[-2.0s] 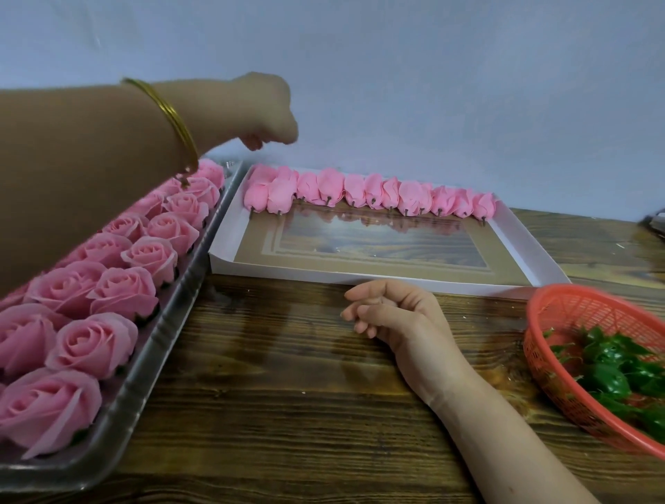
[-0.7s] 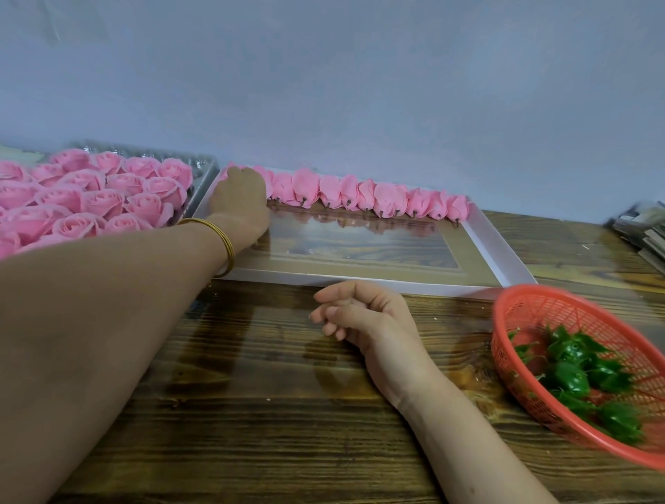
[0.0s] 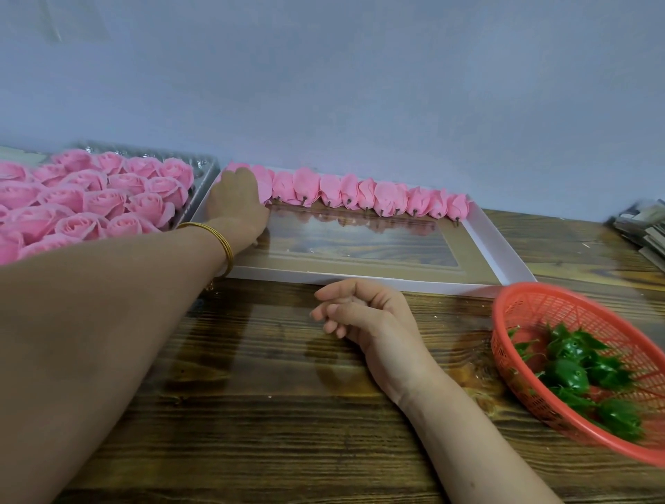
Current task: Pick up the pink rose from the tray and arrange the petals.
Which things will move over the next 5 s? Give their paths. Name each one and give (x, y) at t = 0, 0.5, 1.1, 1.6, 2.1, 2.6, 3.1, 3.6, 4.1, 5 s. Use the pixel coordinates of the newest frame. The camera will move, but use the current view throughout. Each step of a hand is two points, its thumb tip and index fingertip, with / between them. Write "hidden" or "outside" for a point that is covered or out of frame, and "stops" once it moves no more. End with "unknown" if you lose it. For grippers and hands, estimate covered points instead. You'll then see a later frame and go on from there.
pink soap rose: (263, 188) (264, 186) (334, 181) (330, 264) (332, 278) (339, 271) (329, 283) (323, 289) (319, 284) (329, 303)
left hand: (259, 206)/(247, 187) (276, 198)/(255, 197) (346, 203)/(322, 198) (341, 280)/(315, 277) (347, 305)/(321, 294) (360, 296)/(327, 273) (373, 298)/(371, 292) (370, 299)/(371, 299) (358, 301)/(365, 300) (361, 319)/(353, 297)
right hand: (328, 315)/(314, 299) (325, 317)/(315, 301) (336, 307)/(325, 294) (347, 283)/(340, 279) (327, 298)/(333, 291) (340, 288)/(343, 281) (342, 293)/(321, 288) (338, 309)/(312, 297) (318, 333)/(312, 291) (324, 306)/(315, 288)

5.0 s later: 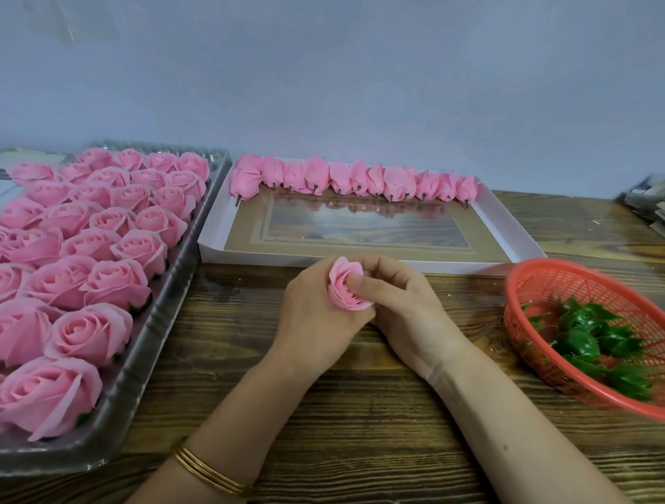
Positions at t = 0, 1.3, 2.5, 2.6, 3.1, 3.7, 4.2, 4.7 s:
pink soap rose: (348, 284) (337, 270) (333, 265) (334, 264) (328, 264) (330, 264) (330, 264) (324, 265)
left hand: (379, 297)/(371, 277) (379, 280)/(366, 291) (390, 283)/(376, 281) (384, 279)/(375, 270) (372, 274)/(375, 270) (370, 271)/(372, 272) (369, 269)/(371, 276) (376, 278)/(371, 277)
right hand: (345, 285)/(335, 270) (344, 320)/(341, 312) (338, 312)/(329, 292) (341, 310)/(327, 291) (331, 312)/(324, 282) (333, 309)/(322, 285) (332, 307)/(326, 287) (332, 311)/(318, 285)

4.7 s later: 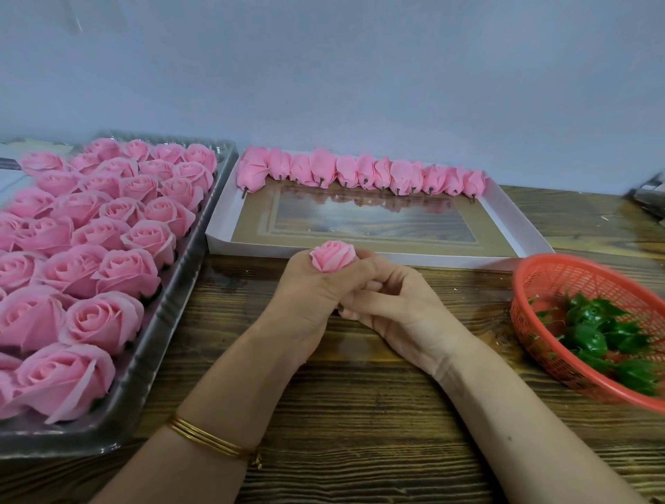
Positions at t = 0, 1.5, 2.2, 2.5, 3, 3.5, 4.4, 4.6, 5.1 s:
pink soap rose: (332, 257) (340, 262) (344, 268) (345, 270) (348, 270) (330, 263) (323, 261) (327, 263) (335, 256)
left hand: (384, 270)/(378, 269) (354, 224)/(365, 278) (348, 233)/(362, 285) (351, 234)/(371, 280) (360, 242)/(359, 287) (340, 223)/(338, 284) (325, 218)/(342, 268) (327, 219)/(341, 280) (369, 237)/(372, 259)
right hand: (340, 303)/(326, 277) (352, 272)/(357, 267) (347, 271)/(359, 276) (351, 276)/(360, 279) (352, 291)/(356, 279) (342, 292)/(345, 273) (327, 305)/(342, 275) (322, 304)/(340, 277) (333, 294)/(343, 280)

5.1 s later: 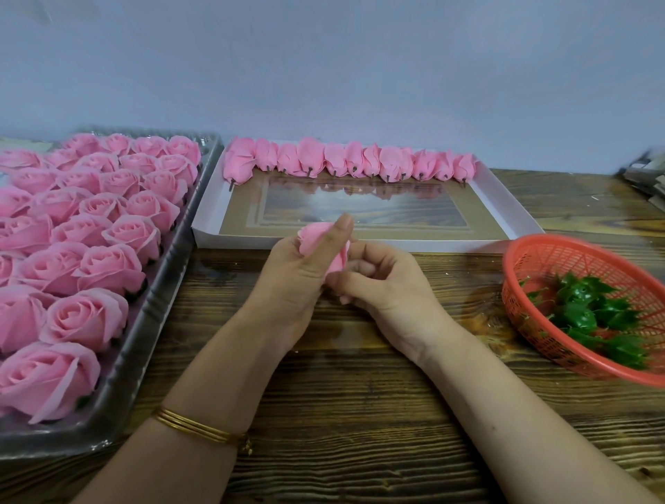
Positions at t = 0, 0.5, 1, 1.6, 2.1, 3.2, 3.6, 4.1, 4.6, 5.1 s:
pink soap rose: (322, 244) (320, 244) (322, 246) (335, 261) (330, 253) (319, 246) (327, 247) (328, 249) (330, 253) (340, 267)
left hand: (355, 223)/(360, 246) (365, 229)/(365, 257) (363, 246)/(354, 259) (367, 262)/(372, 266) (370, 240)/(369, 264) (362, 232)/(368, 252) (374, 243)/(376, 249) (367, 246)/(372, 250) (365, 246)/(359, 258) (373, 262)/(369, 268)
right hand: (322, 282)/(332, 268) (327, 290)/(327, 272) (360, 250)/(331, 247) (339, 256)/(332, 254) (357, 239)/(338, 249) (325, 296)/(317, 259) (328, 294)/(320, 258) (326, 294)/(322, 245) (374, 261)/(348, 241) (336, 261)/(341, 254)

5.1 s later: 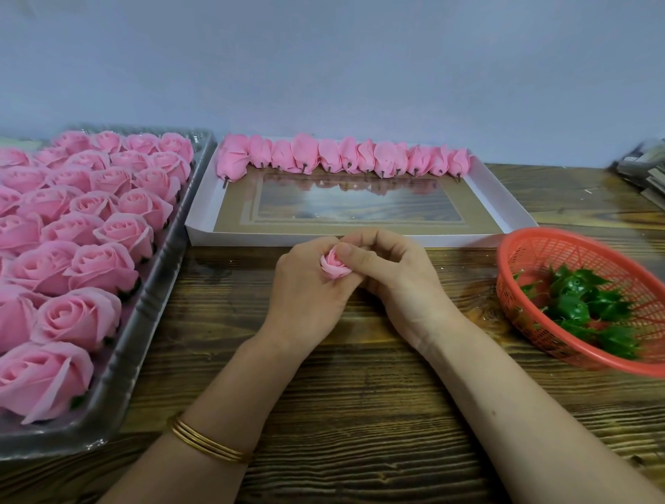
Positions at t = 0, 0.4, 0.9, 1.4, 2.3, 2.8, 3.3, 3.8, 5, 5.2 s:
pink soap rose: (335, 263) (336, 266) (315, 246) (311, 244) (315, 240) (313, 240) (324, 241) (321, 246) (333, 258) (331, 255)
left hand: (368, 258)/(364, 263) (375, 257)/(381, 250) (351, 228)/(343, 257) (350, 224)/(349, 244) (357, 227)/(363, 246) (352, 226)/(356, 240) (366, 232)/(364, 253) (353, 235)/(343, 264) (367, 248)/(356, 275) (363, 245)/(364, 266)
right hand: (330, 256)/(336, 250) (335, 260)/(335, 252) (348, 251)/(336, 247) (313, 287)/(317, 262) (324, 285)/(326, 266) (316, 289)/(320, 263) (330, 284)/(321, 282) (353, 242)/(349, 245) (332, 254)/(344, 256) (331, 248)/(341, 253)

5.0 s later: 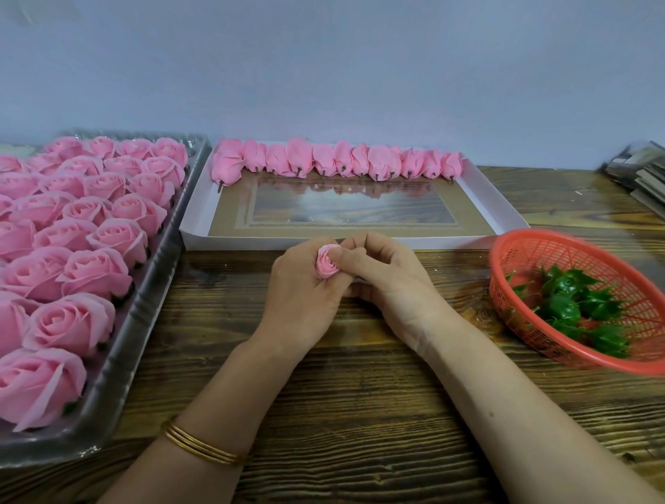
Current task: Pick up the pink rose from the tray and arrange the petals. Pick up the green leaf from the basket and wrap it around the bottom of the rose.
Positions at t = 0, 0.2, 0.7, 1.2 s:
pink soap rose: (327, 261) (325, 258) (318, 250) (317, 251)
left hand: (361, 251)/(350, 278) (357, 248)/(358, 269) (351, 231)/(324, 271) (349, 233)/(327, 273)
right hand: (326, 257)/(338, 259) (325, 251)/(335, 256) (390, 200)/(393, 207) (527, 231)/(518, 220)

